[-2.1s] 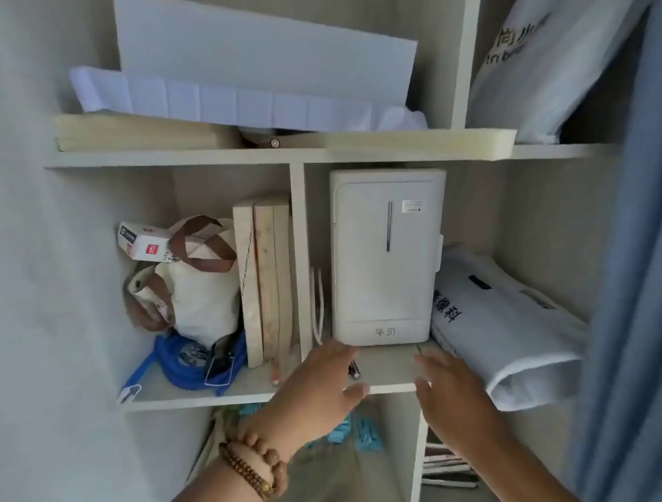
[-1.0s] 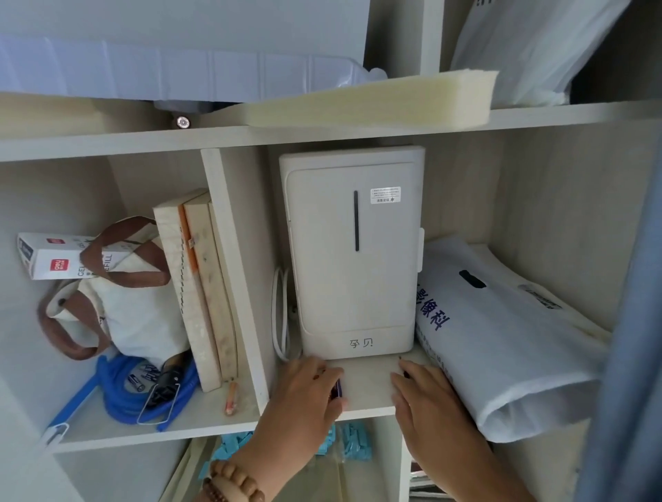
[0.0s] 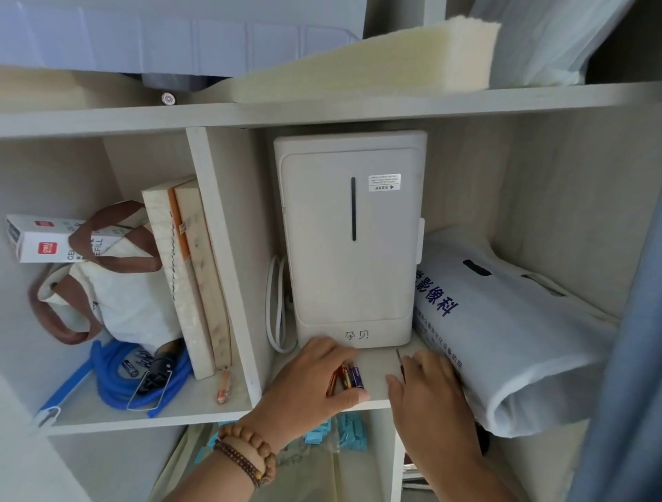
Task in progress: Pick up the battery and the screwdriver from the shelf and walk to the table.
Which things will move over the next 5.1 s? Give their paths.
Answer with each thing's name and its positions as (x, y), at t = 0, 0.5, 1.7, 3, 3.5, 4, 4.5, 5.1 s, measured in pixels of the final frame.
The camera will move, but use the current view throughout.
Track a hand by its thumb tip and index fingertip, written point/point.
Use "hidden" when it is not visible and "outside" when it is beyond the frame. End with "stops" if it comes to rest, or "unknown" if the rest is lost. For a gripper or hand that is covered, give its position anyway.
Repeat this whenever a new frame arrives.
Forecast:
bunch of three AA batteries: (346, 378) (345, 383) outside hidden hidden hidden outside outside
small black-handled screwdriver: (401, 367) (384, 375) outside hidden hidden hidden outside outside
left hand: (370, 391)/(362, 349) (367, 394)/(354, 364) outside unknown
right hand: (397, 378)/(412, 390) (395, 392)/(406, 401) outside unknown

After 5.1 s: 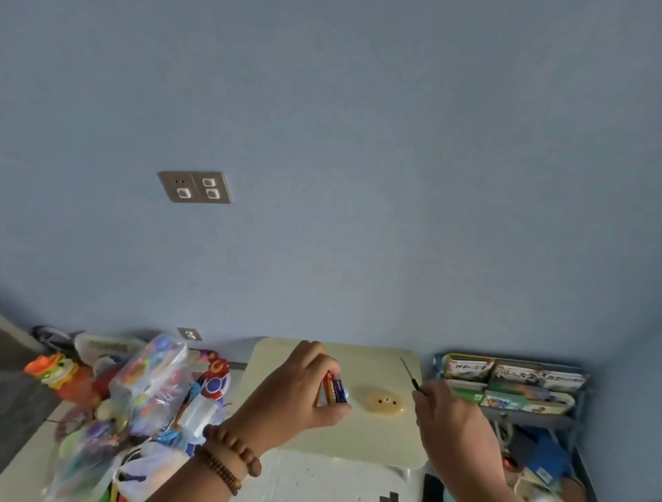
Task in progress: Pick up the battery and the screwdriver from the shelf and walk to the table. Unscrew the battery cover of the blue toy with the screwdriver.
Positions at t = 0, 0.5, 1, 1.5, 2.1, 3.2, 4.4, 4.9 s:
bunch of three AA batteries: (332, 389) (344, 382) (345, 428) (344, 428) (348, 431) (337, 440) (338, 446) (338, 446)
small black-handled screwdriver: (414, 382) (406, 398) (383, 434) (385, 432) (385, 433) (387, 438) (389, 438) hidden
blue airplane toy: (336, 395) (336, 395) (336, 395) (336, 395) (336, 395) (336, 395) (340, 393) (364, 432)
left hand: (352, 407)/(339, 373) (355, 398)/(347, 378) (353, 435)/(348, 418) (350, 439)/(344, 426) (352, 443)/(349, 427) (344, 446)/(343, 430) (345, 404)/(344, 383) (373, 444)/(377, 410)
right hand: (412, 392)/(414, 397) (406, 412)/(408, 412) (383, 440)/(383, 442) (385, 438)/(387, 440) (385, 439)/(389, 442) (386, 446)/(389, 451) (384, 444)/(393, 446) (364, 438)/(369, 424)

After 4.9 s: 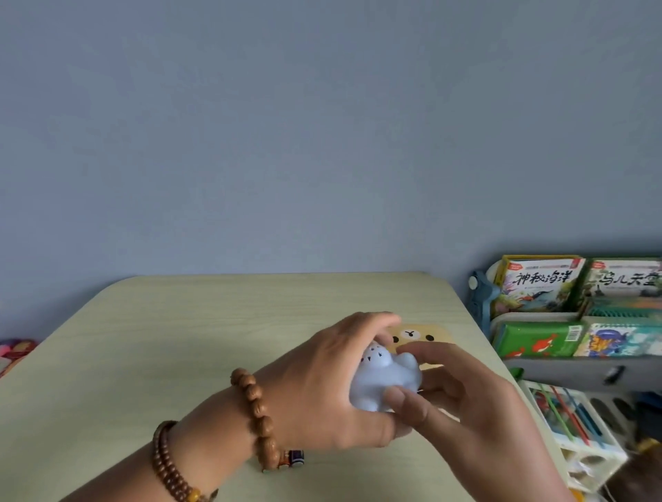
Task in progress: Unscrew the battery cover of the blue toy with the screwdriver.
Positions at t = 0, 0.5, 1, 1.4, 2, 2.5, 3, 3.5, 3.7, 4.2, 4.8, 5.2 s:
small black-handled screwdriver: hidden hidden hidden (451, 424) (440, 378) (432, 376) (420, 364) (412, 364) (413, 367) stops
blue airplane toy: (381, 379) (385, 398) (374, 413) (371, 411) (370, 410) (371, 411) (375, 415) stops
blue battery cover: hidden (380, 391) (373, 405) (369, 403) (369, 403) (368, 404) (373, 408) stops
left hand: (415, 425)/(409, 310) (397, 453)/(402, 343) (380, 464)/(393, 370) (372, 453)/(388, 371) (375, 454)/(384, 368) (376, 457)/(383, 369) (379, 460)/(387, 373) stops
right hand: (387, 395)/(395, 351) (416, 342)/(422, 402) (404, 427)/(402, 373) (455, 438)/(456, 439) (444, 372)/(438, 375) (432, 365)/(427, 373) (405, 367)/(406, 317) (403, 363)/(401, 315) (422, 361)/(408, 316) (424, 360)/(409, 313) (409, 368)/(404, 319) (408, 371)/(408, 321)

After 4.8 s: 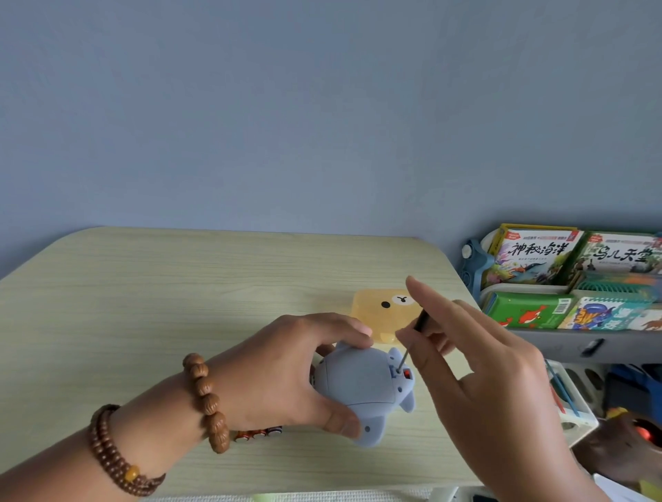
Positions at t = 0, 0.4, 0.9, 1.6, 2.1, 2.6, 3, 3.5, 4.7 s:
small black-handled screwdriver: (414, 337) (414, 336) (408, 338) (403, 338) (410, 341) (430, 333) (495, 377) (489, 380) hidden
right hand: (406, 334)/(404, 280) (405, 337)/(409, 282) (420, 328)/(413, 284) (407, 336)/(404, 289) (397, 368)/(394, 314) (393, 370)/(421, 358) (447, 366)/(467, 367) (460, 374)/(460, 376) (366, 446)/(366, 354)

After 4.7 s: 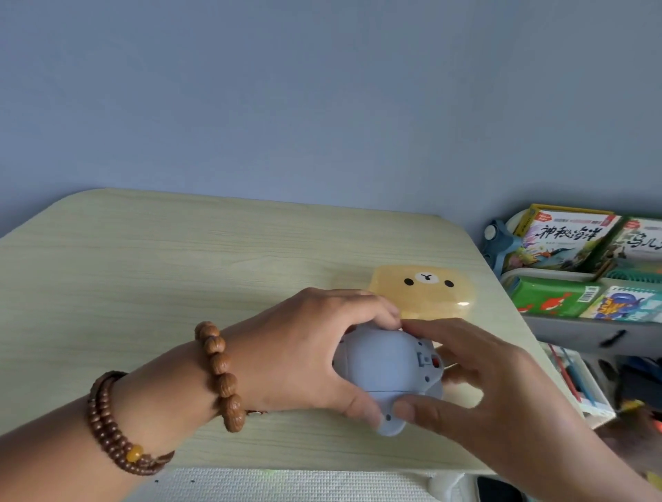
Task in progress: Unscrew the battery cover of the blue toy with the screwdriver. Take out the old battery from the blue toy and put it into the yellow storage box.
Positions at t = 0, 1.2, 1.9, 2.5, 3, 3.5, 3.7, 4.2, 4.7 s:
blue airplane toy: (387, 371) (433, 350) hidden hidden (394, 371) (379, 363) (378, 364) (376, 361) (373, 359)
blue battery cover: (384, 362) hidden hidden hidden (404, 345) (303, 263) (246, 279) (234, 325) (232, 329)
left hand: (393, 423)/(408, 321) (444, 335)/(414, 308) (446, 336)/(417, 306) (441, 331)/(418, 308) (431, 378)/(405, 319) (351, 261)/(297, 247) (285, 269)/(226, 257) (276, 313)/(220, 302) (276, 318)/(219, 305)
right hand: (395, 431)/(392, 332) (399, 420)/(394, 356) (394, 421)/(397, 360) (387, 418)/(396, 357) (387, 415)/(393, 353) (384, 422)/(393, 349) (386, 431)/(391, 349) (388, 421)/(384, 334) (387, 412)/(383, 321)

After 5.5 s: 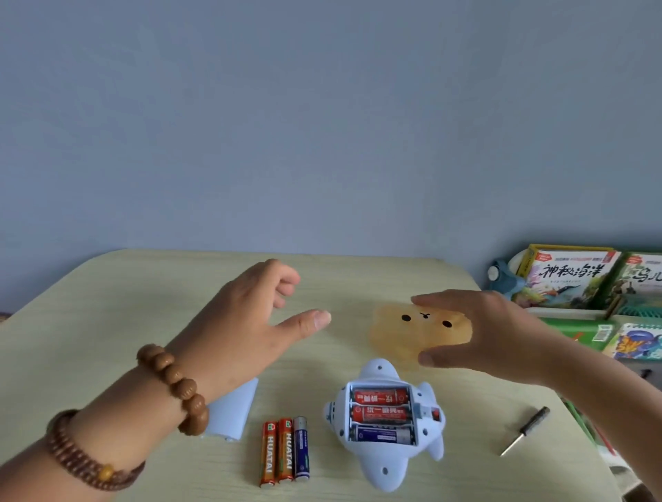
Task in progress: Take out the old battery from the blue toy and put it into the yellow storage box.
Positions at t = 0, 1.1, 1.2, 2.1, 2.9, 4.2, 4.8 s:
blue airplane toy: (384, 419) (384, 419) (384, 419) (384, 419) (384, 419) (406, 439) (397, 435)
yellow bear-face storage box: (420, 331) (374, 296) (371, 290) (365, 322) (360, 333) (366, 333) (366, 333)
red AA battery: (380, 396) (380, 396) (380, 396) (380, 396) (380, 396) hidden (390, 409)
left hand: (329, 316)/(301, 280) (380, 332)/(352, 259) (369, 328)/(331, 245) (337, 361)/(343, 353) (337, 384)/(342, 358) (421, 398)/(403, 375) (415, 422)/(415, 403)
right hand: (420, 364)/(408, 296) (395, 272)/(381, 281) (391, 241)/(382, 246) (354, 263)/(356, 277) (387, 331)/(378, 295) (405, 500)/(392, 395) (403, 494)/(395, 393)

